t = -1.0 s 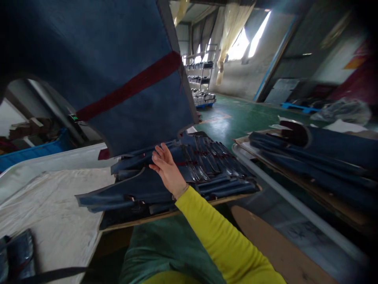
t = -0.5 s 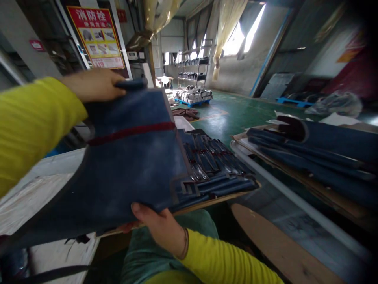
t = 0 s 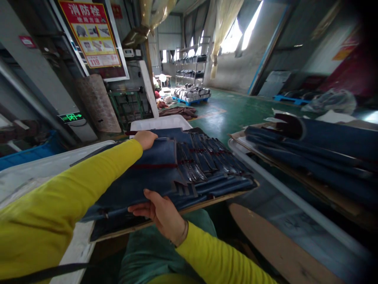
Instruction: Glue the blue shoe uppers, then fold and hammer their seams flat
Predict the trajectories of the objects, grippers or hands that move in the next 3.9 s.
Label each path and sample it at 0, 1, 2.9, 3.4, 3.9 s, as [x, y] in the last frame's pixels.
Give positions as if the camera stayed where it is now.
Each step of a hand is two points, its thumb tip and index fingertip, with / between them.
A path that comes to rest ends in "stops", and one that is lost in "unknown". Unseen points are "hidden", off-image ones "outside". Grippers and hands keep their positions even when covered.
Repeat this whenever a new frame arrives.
blue shoe upper with red stripe: [141, 174] [150, 177] [150, 177] [150, 177] hidden
blue shoe upper with red stripe: hidden outside hidden [50, 157] [131, 170]
left hand: [153, 141]/[155, 142] outside unknown
right hand: [143, 187]/[139, 193] [98, 257]/[97, 265] [58, 281]/[77, 221] [89, 221]/[92, 234] [144, 185]/[143, 194]

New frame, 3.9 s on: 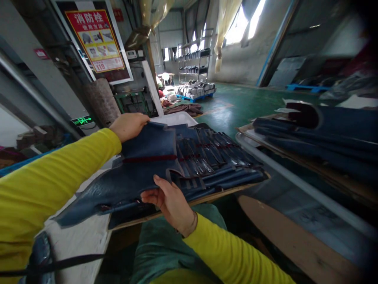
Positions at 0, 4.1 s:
left hand: [146, 126]/[148, 125] [138, 130]/[137, 129]
right hand: [154, 176]/[154, 184] [134, 197]/[127, 215]

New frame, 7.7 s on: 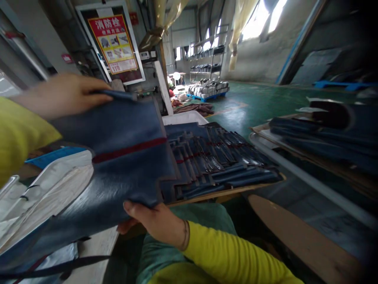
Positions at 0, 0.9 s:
blue shoe upper with red stripe: [121, 158] [148, 180]
right hand: [124, 202]/[120, 203] [140, 192]/[130, 196]

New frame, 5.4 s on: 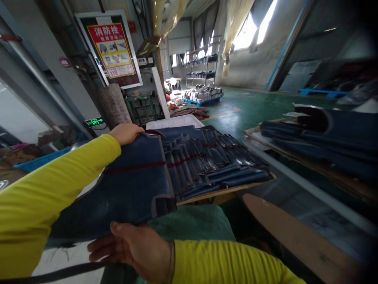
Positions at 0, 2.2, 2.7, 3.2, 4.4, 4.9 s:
blue shoe upper with red stripe: [124, 183] [148, 186] stops
glue bottle with green nozzle: hidden hidden [340, 238] [291, 154] [196, 133] [194, 134]
left hand: [140, 134]/[143, 132] [156, 160]/[158, 158] stops

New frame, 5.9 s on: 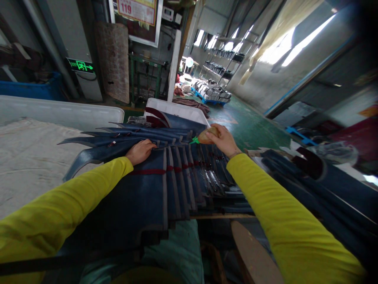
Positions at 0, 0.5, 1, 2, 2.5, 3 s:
glue bottle with green nozzle: [206, 137] [207, 142] [209, 146] [212, 151] [212, 155] [221, 166]
right hand: [207, 134]/[209, 126] [206, 137]/[208, 130] [207, 140]/[208, 134] [214, 144]/[212, 140] [215, 148]/[212, 143] [222, 160]/[217, 153]

